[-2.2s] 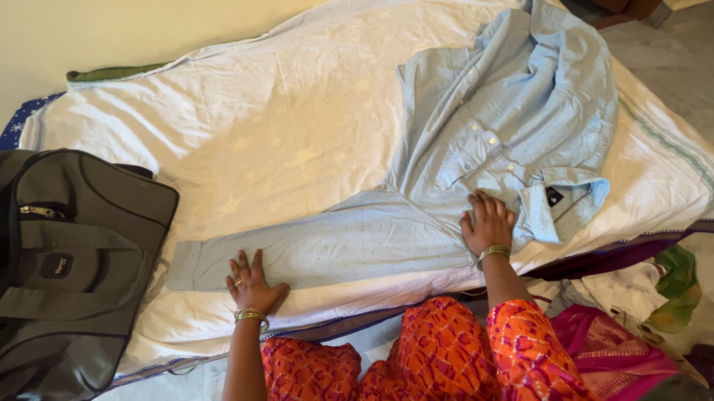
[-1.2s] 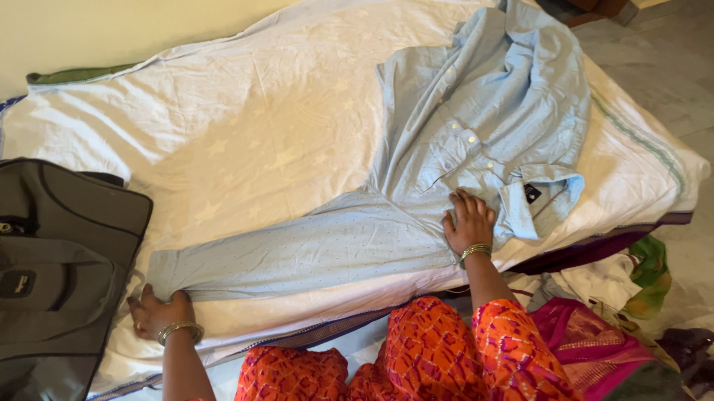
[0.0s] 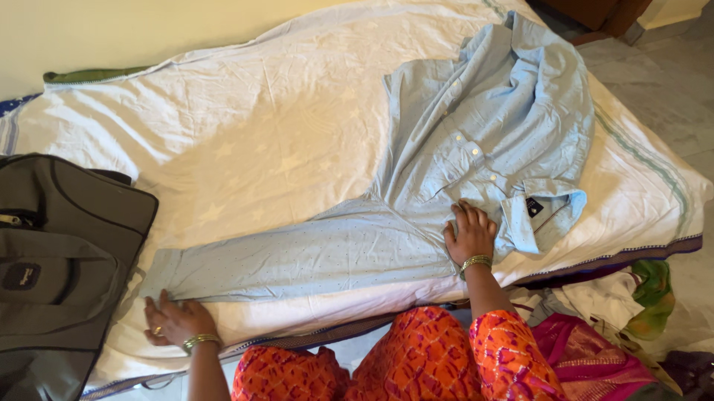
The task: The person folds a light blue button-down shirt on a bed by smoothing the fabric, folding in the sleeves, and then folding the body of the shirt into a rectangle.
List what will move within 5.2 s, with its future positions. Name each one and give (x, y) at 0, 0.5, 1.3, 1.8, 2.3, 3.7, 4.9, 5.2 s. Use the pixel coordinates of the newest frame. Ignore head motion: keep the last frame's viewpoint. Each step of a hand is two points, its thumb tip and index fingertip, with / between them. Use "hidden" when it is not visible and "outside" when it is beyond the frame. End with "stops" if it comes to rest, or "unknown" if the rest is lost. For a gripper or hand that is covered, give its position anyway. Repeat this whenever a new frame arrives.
light blue button-down shirt: (469, 163) (464, 163) (459, 167) (440, 171) (429, 167) (423, 171) (443, 167) (441, 165)
left hand: (186, 307)/(165, 293) (416, 313)/(417, 281) (274, 306)/(268, 300) (337, 285)/(331, 275) (335, 276)/(325, 274) (198, 290)/(169, 284) (340, 302)/(333, 282) (291, 295)/(284, 289)

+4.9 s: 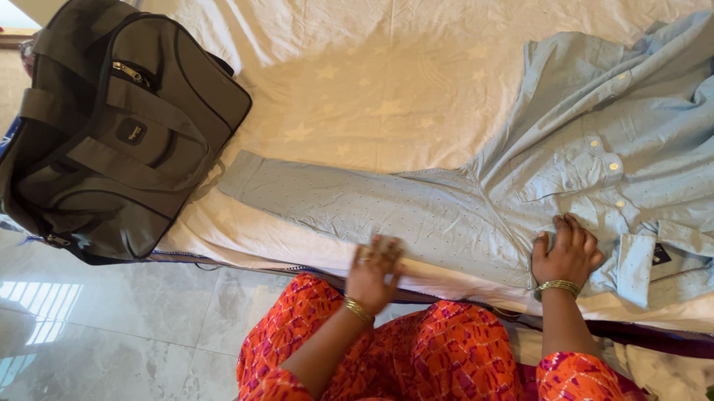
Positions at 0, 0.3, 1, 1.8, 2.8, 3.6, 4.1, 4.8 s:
light blue button-down shirt: (580, 173) (579, 170) (582, 168) (576, 170) (545, 165) (585, 172) (602, 182) (607, 190)
left hand: (403, 267)/(401, 244) (357, 239)/(349, 229) (492, 287)/(490, 258) (336, 205)/(315, 188) (287, 173)/(265, 157) (535, 289)/(535, 245) (352, 181)/(331, 157) (263, 196)/(232, 187)
right hand: (543, 235)/(556, 224) (542, 234)/(556, 222) (546, 237)/(559, 224) (538, 235)/(551, 223) (544, 237)/(551, 227) (553, 240)/(559, 227) (554, 245)/(566, 229) (553, 246)/(565, 230)

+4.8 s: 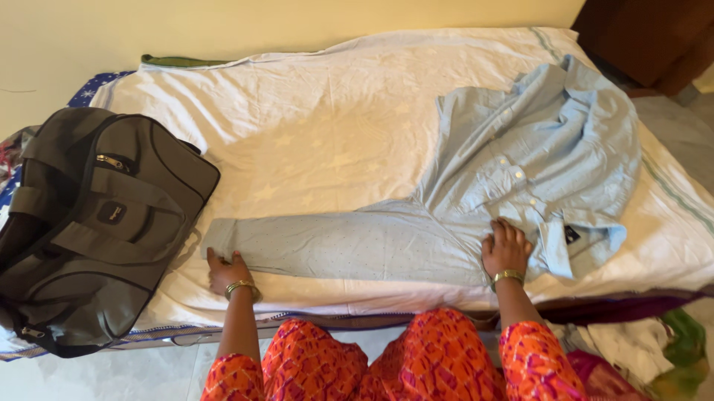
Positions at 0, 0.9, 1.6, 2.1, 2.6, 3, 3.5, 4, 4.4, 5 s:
light blue button-down shirt: (508, 184) (533, 217) (537, 207) (540, 212) (490, 276) (468, 272) (327, 305) (320, 295) (320, 351) (359, 88)
left hand: (239, 253)/(209, 251) (388, 367)/(401, 337) (420, 319)/(421, 298) (414, 377)/(426, 364) (403, 274)/(425, 279) (336, 218)/(344, 209) (83, 375)/(100, 345) (75, 385)/(93, 360) outside outside
right hand: (488, 238)/(493, 223) (405, 366)/(415, 324) (408, 377)/(399, 363) (441, 328)/(434, 321) outside outside outside/(383, 361) (387, 324)/(386, 318) (469, 320)/(485, 287) (520, 90)/(542, 60)

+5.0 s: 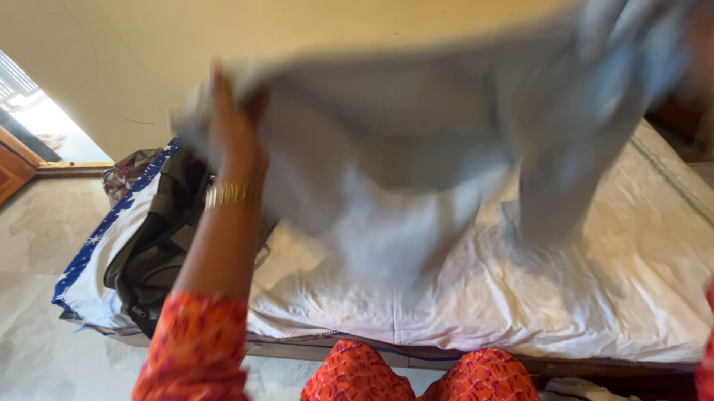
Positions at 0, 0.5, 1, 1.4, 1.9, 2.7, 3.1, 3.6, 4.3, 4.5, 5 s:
light blue button-down shirt: (424, 145) (416, 85) (413, 215) (410, 213) (411, 250) (404, 241) (421, 246) (416, 248) (415, 247) (416, 248) (413, 238)
left hand: (218, 72)/(233, 72) (279, 158)/(284, 155) (293, 267)/(299, 265) (299, 263)/(303, 264) (280, 316)/(284, 315) (299, 289)/(277, 283) (282, 290)/(283, 293) (286, 290)/(281, 293) (281, 288)/(281, 296) stops
right hand: (564, 152)/(582, 128) (606, 164)/(622, 135) (539, 283)/(584, 273) (553, 297)/(573, 297) (577, 400)/(580, 399) (518, 264)/(527, 286) (567, 308)/(571, 319) (567, 309)/(574, 323) (391, 302)/(386, 291) (368, 297)/(367, 276) (518, 267)/(538, 253)

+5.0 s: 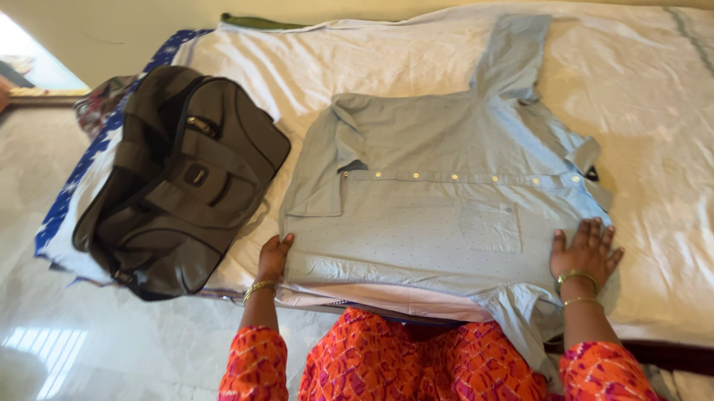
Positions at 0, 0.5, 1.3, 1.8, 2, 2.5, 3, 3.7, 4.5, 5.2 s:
left hand: (290, 233)/(294, 237) (365, 234)/(351, 206) (312, 181)/(296, 172) (304, 185)/(295, 186) (305, 189)/(294, 188) (297, 178)/(290, 184) (289, 181)/(278, 177) (367, 195)/(354, 179) (385, 212)/(364, 193) (302, 227)/(284, 213)

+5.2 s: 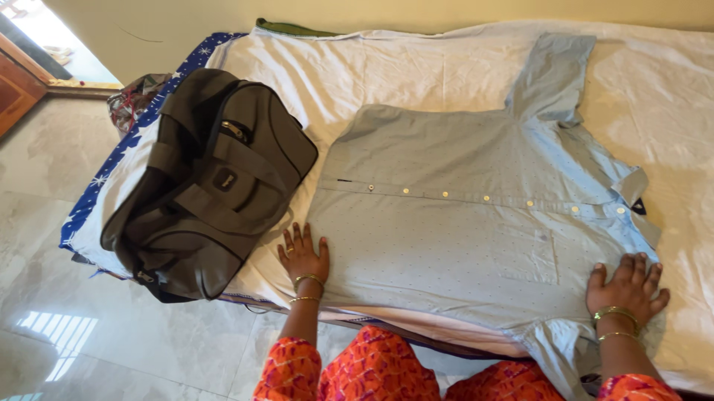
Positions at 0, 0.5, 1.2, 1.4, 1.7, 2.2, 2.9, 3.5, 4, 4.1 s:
left hand: (323, 239)/(305, 223) (325, 237)/(314, 222) (317, 236)/(310, 223) (317, 237)/(310, 223) (317, 238)/(307, 223) (314, 239)/(303, 224) (501, 286)/(492, 255) (432, 275)/(409, 244) (381, 268)/(367, 240) (364, 264)/(351, 236)
right hand: (600, 264)/(631, 251) (460, 247)/(484, 227) (377, 266)/(395, 241) (415, 264)/(438, 243) (476, 264)/(503, 249) (510, 278)/(539, 263) (511, 272)/(536, 257) (516, 273)/(540, 257) stops

